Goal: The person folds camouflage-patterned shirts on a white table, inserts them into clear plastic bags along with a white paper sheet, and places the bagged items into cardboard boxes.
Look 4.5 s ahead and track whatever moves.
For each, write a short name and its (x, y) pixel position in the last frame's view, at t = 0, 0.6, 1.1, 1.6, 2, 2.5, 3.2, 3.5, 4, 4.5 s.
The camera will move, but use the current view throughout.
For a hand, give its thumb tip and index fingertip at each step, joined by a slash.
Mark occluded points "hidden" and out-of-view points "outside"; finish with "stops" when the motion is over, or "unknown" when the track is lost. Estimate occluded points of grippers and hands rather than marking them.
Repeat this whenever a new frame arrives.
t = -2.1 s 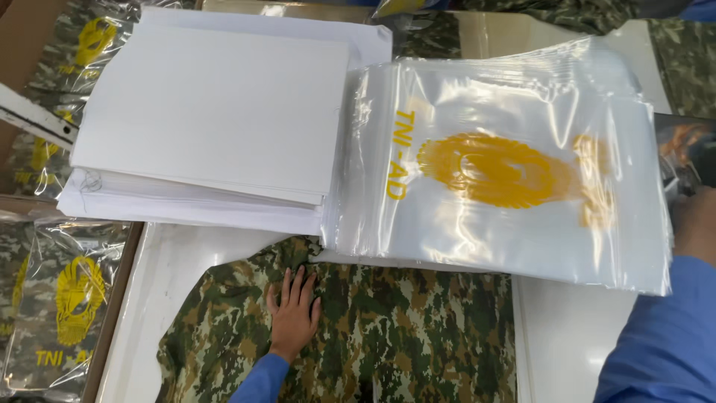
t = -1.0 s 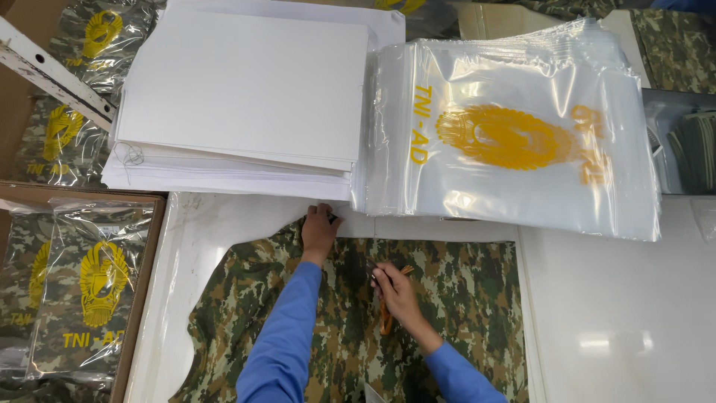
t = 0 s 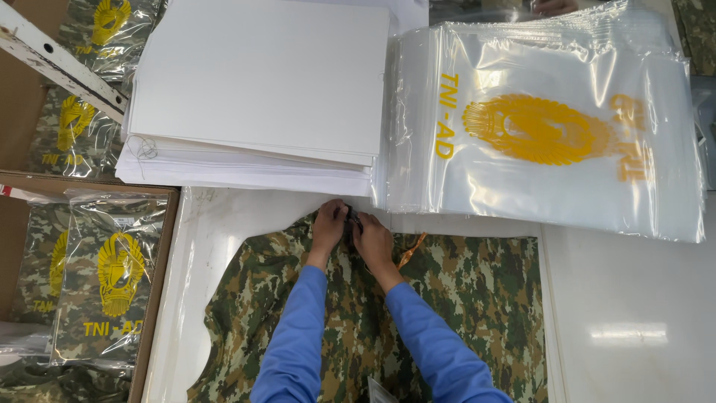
camouflage shirt: (367, 330) (369, 328) (381, 323) (383, 324) (382, 324) (380, 324) (377, 325) (379, 318) (379, 318) (386, 323)
thread snips with orange cord: (356, 222) (387, 219) (433, 252) (405, 244) (399, 240) (401, 240) (400, 237) (417, 235) outside (686, 158)
left hand: (343, 205)/(344, 205) (342, 206)/(344, 205) (394, 223)/(388, 217) (387, 212)/(387, 217) (395, 210)/(392, 216) (391, 219)/(393, 223) (379, 221)/(385, 228) (363, 226)/(367, 235) (205, 246)/(201, 244) (277, 237)/(272, 232)
right hand: (355, 222)/(359, 213) (382, 214)/(385, 215) (429, 247)/(436, 245) (404, 242)/(412, 236) (398, 240)/(403, 236) (399, 236)/(405, 233) (398, 236)/(402, 232) (422, 234)/(424, 233) outside outside

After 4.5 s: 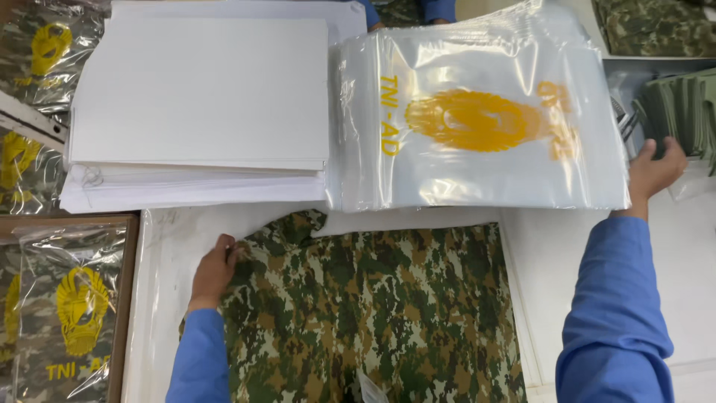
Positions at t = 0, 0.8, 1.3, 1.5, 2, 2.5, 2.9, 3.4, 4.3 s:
camouflage shirt: (358, 325) (337, 398) outside stops
white paper sheet: (204, 90) (204, 90) (204, 90) (204, 90) (219, 95) (213, 99) (215, 99) (195, 96) (312, 387)
left hand: (240, 253)/(235, 248) outside outside outside outside outside outside outside outside
right hand: (651, 145)/(661, 142) (482, 351)/(493, 326) (318, 231)/(311, 204) (274, 160)/(274, 125) (311, 179)/(299, 157) (325, 192)/(296, 166) (332, 188)/(301, 167) (343, 158)/(326, 153) outside/(381, 387)

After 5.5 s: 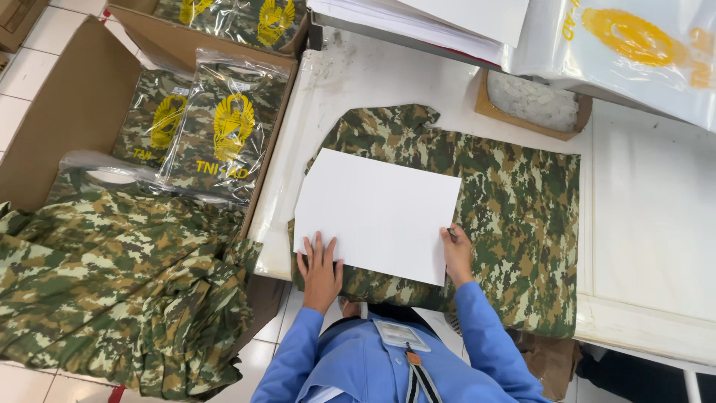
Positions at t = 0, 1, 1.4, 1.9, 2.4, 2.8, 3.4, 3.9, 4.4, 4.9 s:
camouflage shirt: (464, 224) (460, 219) (454, 222) (455, 240) (452, 234) (453, 244) (446, 243) (440, 238) (433, 240) (413, 239)
white paper sheet: (378, 216) (307, 190) stops
left hand: (340, 261)/(336, 240) (344, 133)/(336, 125) (332, 131)/(334, 127) (313, 186)/(325, 181) (312, 189)/(323, 186) (333, 224)/(347, 217) (335, 315)/(326, 314) (347, 199)/(350, 207) (331, 212)/(328, 198) (316, 220)/(308, 219)
right hand: (445, 229)/(448, 225) (520, 169)/(526, 162) (579, 180)/(576, 173) (561, 226)/(569, 222) (417, 219)/(413, 217) (544, 305)/(560, 299) (568, 343)/(571, 342) (573, 263)/(584, 256) (430, 181)/(426, 177) (374, 175)/(381, 167)

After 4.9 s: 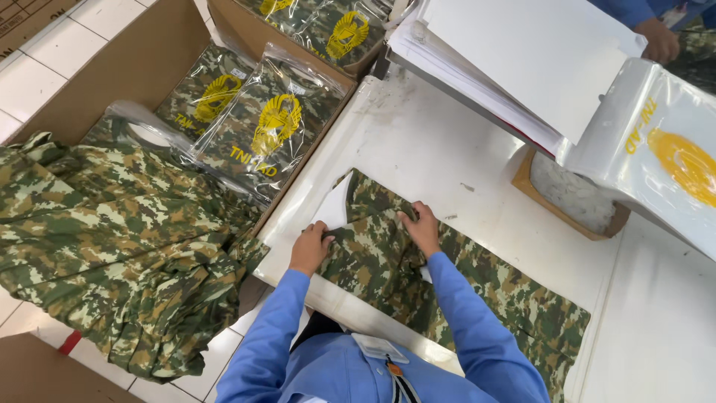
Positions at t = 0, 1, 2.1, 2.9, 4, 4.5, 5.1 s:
camouflage shirt: (420, 285) (448, 267) (450, 264) (421, 261) (456, 273) (469, 288) (430, 261)
white paper sheet: (333, 209) (333, 209) (333, 209) (333, 209) (333, 209) (333, 209) (313, 215)
left hand: (332, 237)/(325, 233) (341, 231)/(333, 217) (342, 230)/(333, 225) (338, 231)/(332, 226) (349, 228)/(353, 215) (424, 278)/(430, 270) (339, 264)/(337, 247)
right hand: (402, 212)/(410, 206) (385, 210)/(383, 205) (478, 198)/(475, 190) (343, 220)/(342, 223) (479, 290)/(474, 263) (566, 349)/(568, 332) (417, 219)/(411, 193)

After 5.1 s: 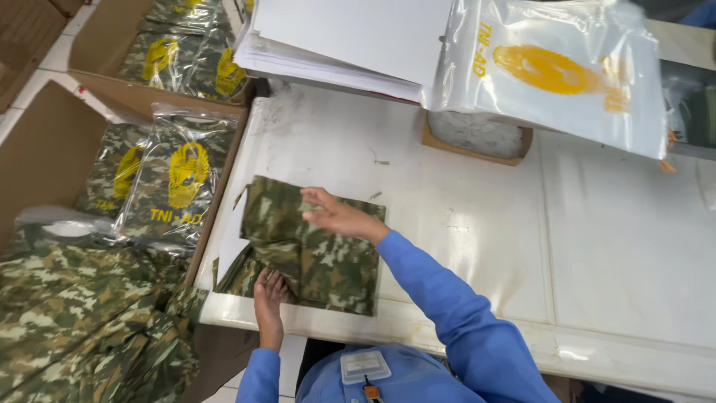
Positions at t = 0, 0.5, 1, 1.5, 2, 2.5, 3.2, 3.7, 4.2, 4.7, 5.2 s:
camouflage shirt: (311, 249) (315, 276) (318, 279) (312, 251) (347, 214) (346, 220) stops
white paper sheet: (229, 249) (272, 212) (283, 210) (287, 173) (367, 274) (369, 297) stops
clear plastic bag with yellow TNI-AD emblem: (548, 72) (548, 72) (548, 72) (548, 72) (548, 72) (552, 75) (549, 71) (548, 72) (623, 47) (491, 235) (442, 257)
left hand: (263, 285)/(266, 270) (259, 258)/(246, 260) (243, 234)/(240, 239) (248, 204)/(239, 204) (303, 283)/(323, 271) (344, 292)/(347, 286) (344, 294)/(349, 287) (507, 144)/(517, 122) (507, 125)/(510, 96) (471, 71)/(484, 42) (419, 256)/(419, 234)
right hand: (309, 215)/(306, 194) (379, 266)/(386, 263) (328, 197)/(337, 191) (338, 174)/(349, 164) (417, 253)/(408, 253) (544, 136)/(538, 112) (572, 76)/(574, 78) (525, 91)/(524, 90) (674, 70)/(685, 39) (450, 254)/(437, 238) (484, 270)/(502, 262)

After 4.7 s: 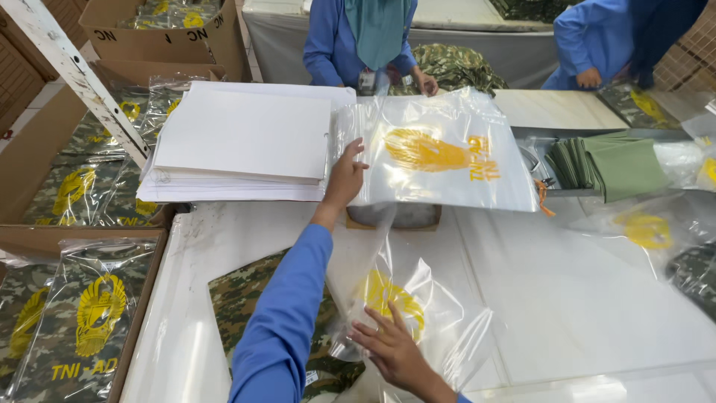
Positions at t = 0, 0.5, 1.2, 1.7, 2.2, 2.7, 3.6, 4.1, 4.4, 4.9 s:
clear plastic bag with yellow TNI-AD emblem: (408, 313) (381, 339) (340, 330) (307, 321) (274, 293) (182, 275) (253, 235) (266, 235) (273, 237) (265, 239)
left hand: (354, 166)/(359, 142) (350, 349)/(348, 324) (336, 353)/(338, 334) (291, 344)/(299, 344) (262, 340)/(263, 332) (91, 340)/(102, 313) (207, 285)/(193, 265) (219, 290)/(208, 280) (220, 293)/(217, 286) (209, 292)/(204, 286)
right hand: (367, 349)/(350, 335) (422, 344)/(437, 330) (385, 361)/(388, 354) (322, 361)/(326, 359) (348, 316)/(340, 302) (248, 277)/(243, 268) (303, 249)/(305, 246) (324, 257)/(321, 256) (325, 275)/(325, 276) (315, 291)/(314, 288)

